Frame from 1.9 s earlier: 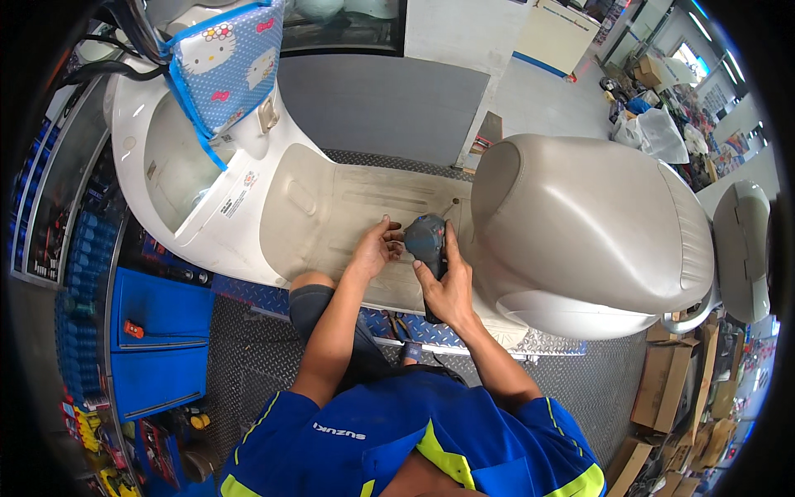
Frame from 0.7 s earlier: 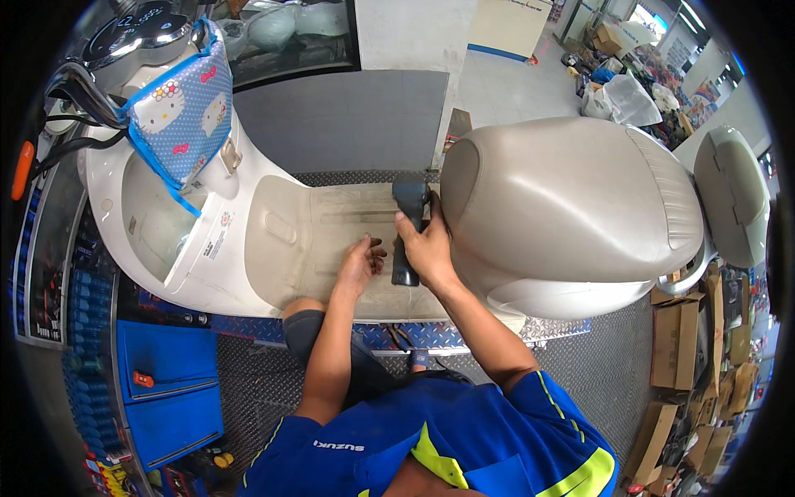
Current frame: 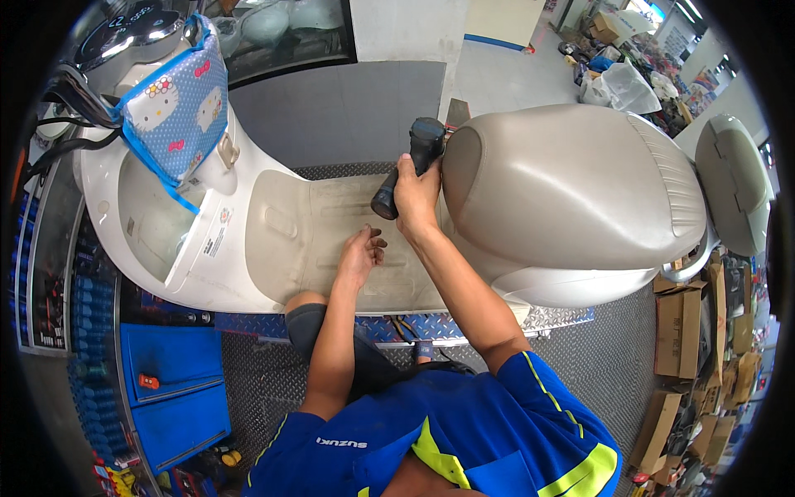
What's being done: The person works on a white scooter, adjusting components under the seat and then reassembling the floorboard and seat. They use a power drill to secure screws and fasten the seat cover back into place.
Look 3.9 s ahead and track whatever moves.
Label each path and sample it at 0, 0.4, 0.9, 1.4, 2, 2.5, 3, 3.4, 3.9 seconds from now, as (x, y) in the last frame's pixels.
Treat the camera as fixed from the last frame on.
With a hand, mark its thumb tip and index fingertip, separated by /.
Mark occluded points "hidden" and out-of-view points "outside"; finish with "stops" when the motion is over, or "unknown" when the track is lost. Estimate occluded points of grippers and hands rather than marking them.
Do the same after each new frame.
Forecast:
dark cordless power drill: (415, 159) (417, 161) (416, 161) (416, 163) (413, 158) (418, 153) (364, 389) (270, 486) outside
left hand: (367, 225)/(381, 232) (367, 223)/(381, 231) (367, 223)/(380, 232) (369, 223)/(382, 232) (353, 242)/(370, 245) (233, 420)/(247, 401) (344, 477)/(350, 478) (343, 485)/(352, 483) (342, 496)/(347, 492)
right hand: (403, 157)/(421, 147) (404, 158)/(428, 151) (407, 159)/(422, 152) (404, 162)/(429, 150) (400, 156)/(430, 149) (410, 150)/(426, 146) (363, 403)/(352, 359) (287, 493)/(256, 475) outside/(170, 495)

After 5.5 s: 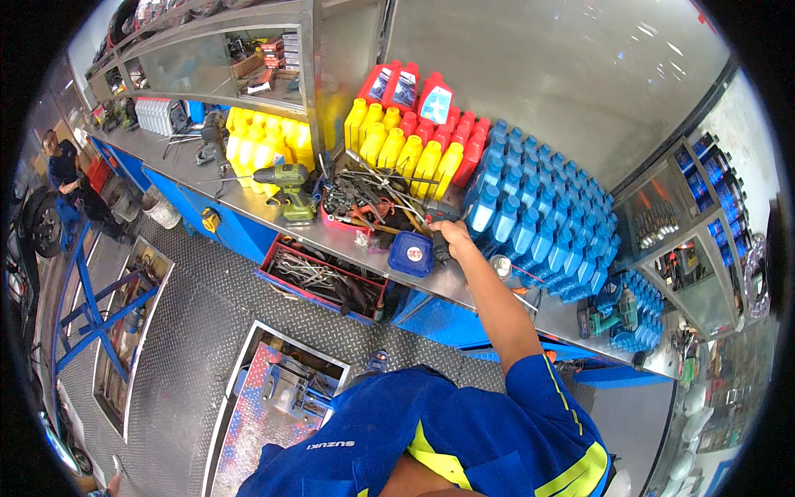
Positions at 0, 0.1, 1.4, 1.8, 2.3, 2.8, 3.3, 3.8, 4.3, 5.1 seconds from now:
left hand: (314, 422)/(317, 427) (311, 413)/(315, 419) (421, 355)/(417, 355) (493, 456)/(488, 455) outside outside outside outside outside outside
right hand: (432, 223)/(438, 224) (428, 221)/(435, 222) (458, 480)/(462, 476) outside outside outside unknown

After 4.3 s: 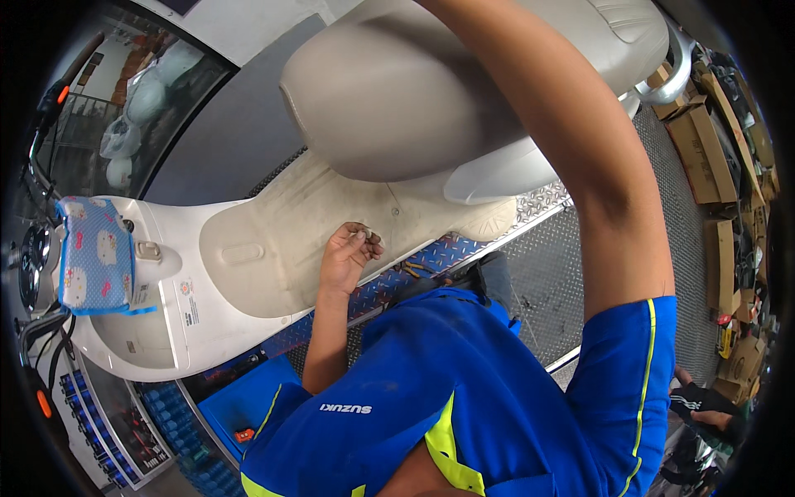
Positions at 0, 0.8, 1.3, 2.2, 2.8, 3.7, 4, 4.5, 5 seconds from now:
small beige plastic screw cap: (366, 234) (375, 220) (375, 213) (368, 223) (366, 217) (372, 219) (382, 212) (387, 215) (391, 218)
left hand: (361, 234)/(364, 229) (370, 220)/(371, 218) (370, 213)/(370, 209) (360, 225)/(364, 221) (358, 219)/(363, 214) (373, 220)/(372, 212) (382, 213)/(382, 207) (391, 215)/(391, 213) (396, 222)/(393, 212)

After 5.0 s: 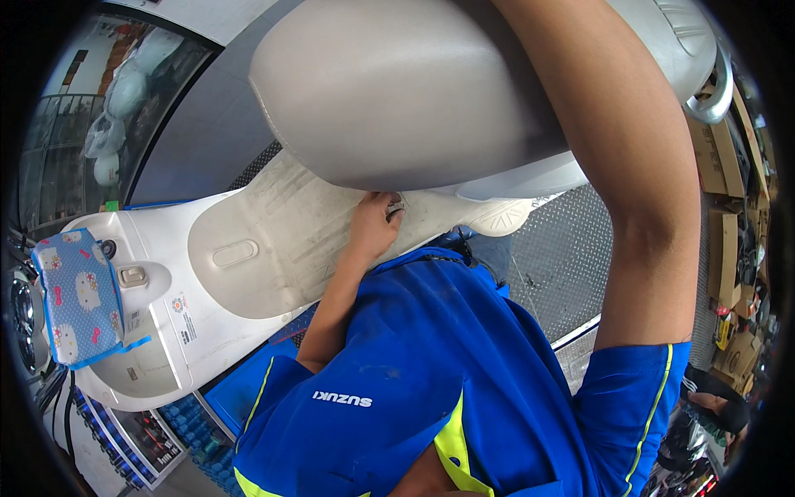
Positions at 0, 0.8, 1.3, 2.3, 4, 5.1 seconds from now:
left hand: (400, 211)/(396, 201) (383, 215)/(382, 204) (373, 217)/(379, 205) (398, 212)/(399, 202) (387, 208)/(382, 192) (390, 203)/(384, 194)

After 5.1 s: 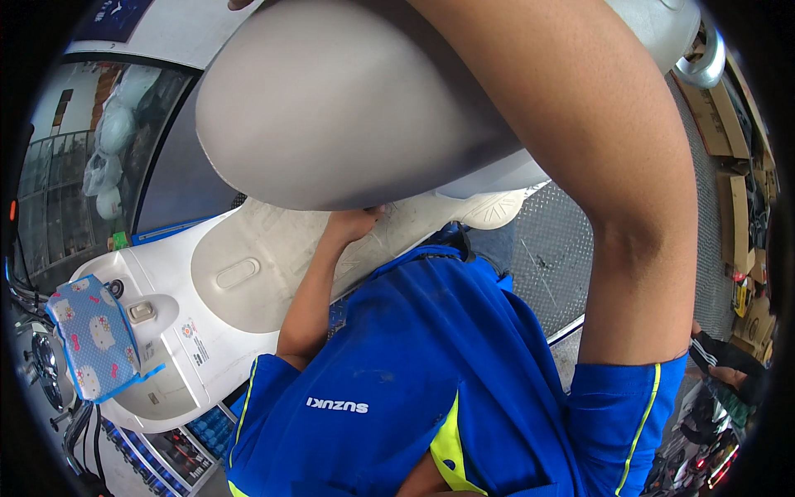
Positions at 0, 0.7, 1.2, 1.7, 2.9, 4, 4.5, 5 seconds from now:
left hand: (381, 205)/(374, 197) (384, 207)/(374, 196) (385, 208)/(371, 198) (390, 206)/(375, 215) (510, 272)/(497, 249) (675, 122)/(671, 102) (645, 45)/(630, 33) (600, 27)/(587, 32)
right hand: outside outside outside outside (425, 421)/(398, 399) (673, 248)/(667, 251) (676, 145)/(677, 145) outside

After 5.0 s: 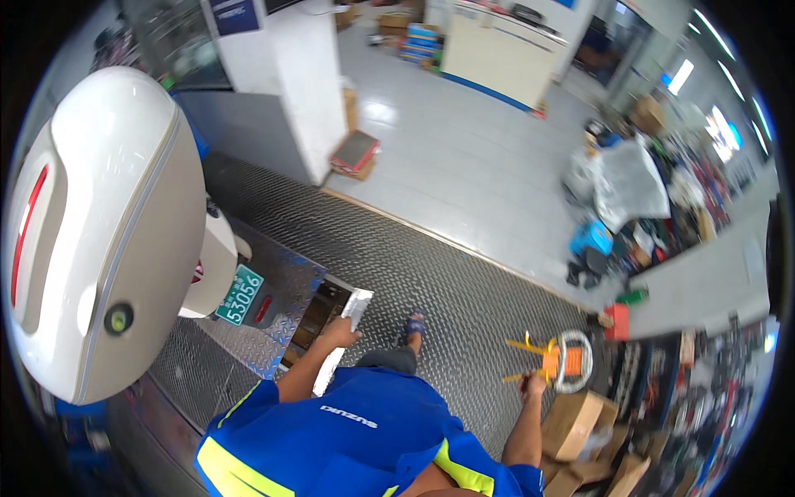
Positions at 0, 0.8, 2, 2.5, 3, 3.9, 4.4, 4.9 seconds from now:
small beige plastic screw cap: hidden hidden hidden hidden (200, 181) (163, 201) hidden hidden
left hand: (359, 336)/(346, 325) (326, 210)/(313, 212) (202, 139)/(196, 158) (135, 95)/(126, 113) (59, 199)/(57, 203) (77, 242)/(73, 252) (82, 247)/(77, 256) (84, 246)/(79, 256)
right hand: (527, 369)/(524, 372) (458, 226)/(458, 229) (218, 207)/(220, 206) (208, 230)/(209, 230) (199, 182)/(199, 184) (164, 198)/(163, 201) (164, 208)/(165, 211) (164, 208)/(165, 210)

